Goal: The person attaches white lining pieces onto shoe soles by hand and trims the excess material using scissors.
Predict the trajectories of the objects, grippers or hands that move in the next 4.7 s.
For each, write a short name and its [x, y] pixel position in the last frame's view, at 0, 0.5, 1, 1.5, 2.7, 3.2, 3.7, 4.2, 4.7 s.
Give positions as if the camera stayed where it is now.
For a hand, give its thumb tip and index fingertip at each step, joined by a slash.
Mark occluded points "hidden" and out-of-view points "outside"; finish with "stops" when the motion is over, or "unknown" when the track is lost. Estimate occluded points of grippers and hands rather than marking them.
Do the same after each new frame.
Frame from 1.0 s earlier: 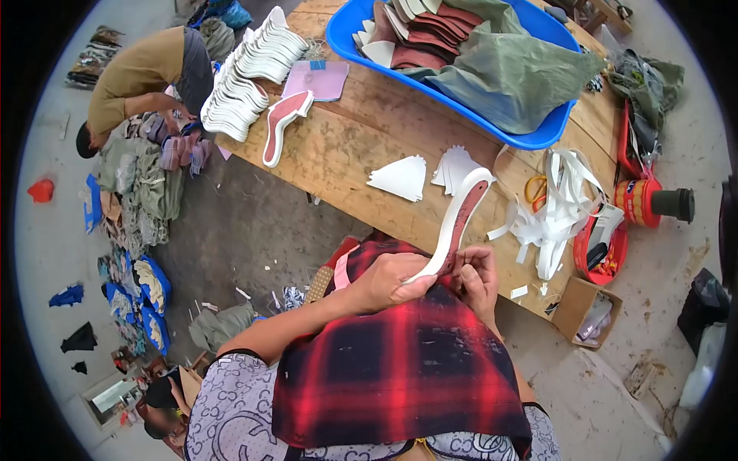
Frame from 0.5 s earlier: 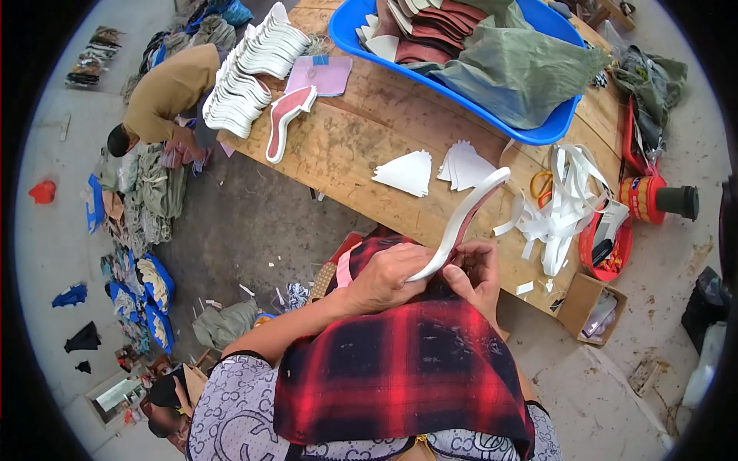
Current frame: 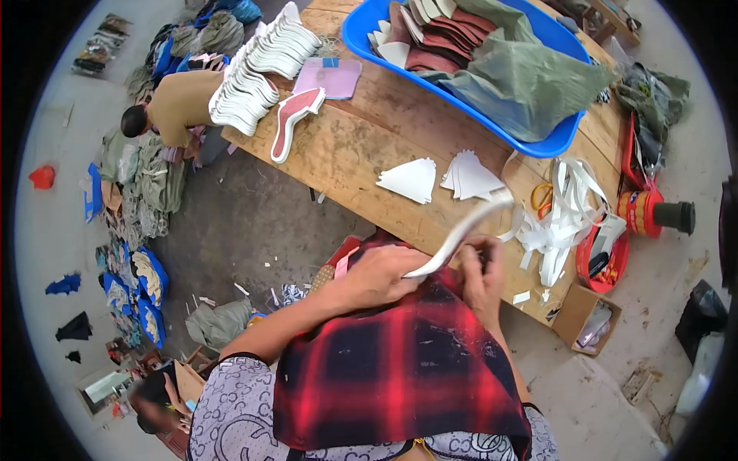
reddish shoe sole with white edging: [457, 236] [401, 185] [366, 189] [351, 193] [386, 140] [379, 143] [372, 149] [356, 154] [294, 110]
white triangular lining piece: [411, 180] [411, 180] [411, 180] [406, 168] [378, 107] [382, 108] [374, 122] [359, 130] [303, 94]
small black scissors: [482, 260] [447, 210] hidden hidden [448, 124] [442, 124] [431, 124] [403, 146] [497, 216]
left hand: [415, 280]/[429, 265] [345, 168]/[359, 157] [341, 151]/[361, 148] [335, 153]/[360, 155] [369, 165]/[387, 157] [357, 168]/[376, 162] [364, 165]/[375, 152] [335, 173]/[322, 153] [292, 132]/[283, 124]
right hand: [461, 253]/[471, 242] [424, 214]/[422, 217] [382, 175]/[382, 191] [406, 186]/[408, 175] [442, 100]/[428, 105] [436, 100]/[417, 111] [408, 118]/[410, 131] [395, 126]/[387, 137] [491, 202]/[486, 206]

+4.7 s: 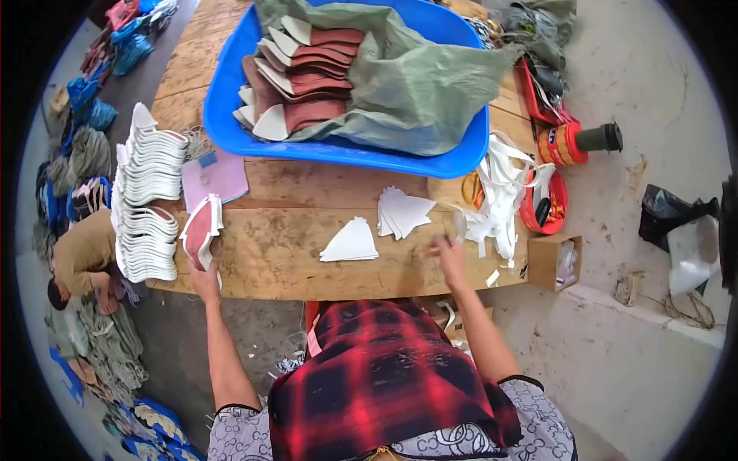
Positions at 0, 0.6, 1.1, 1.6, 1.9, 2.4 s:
reddish shoe sole with white edging: [201, 233] [207, 247] stops
small black scissors: [447, 243] [487, 261] [605, 251] [582, 257] [571, 275] [551, 305]
long white lining strip: [460, 226] [481, 247] [566, 266] [555, 271] [561, 266] [549, 279]
left hand: [214, 259]/[199, 253] [326, 255]/[314, 232] [559, 282]/[551, 288] [550, 286]/[544, 285] [559, 267]/[553, 259] [549, 283]/[541, 279]
right hand: [436, 234]/[432, 238] [478, 260]/[481, 260] [594, 246]/[589, 236] [579, 247]/[569, 241] [582, 257]/[563, 255] [556, 284]/[553, 279]

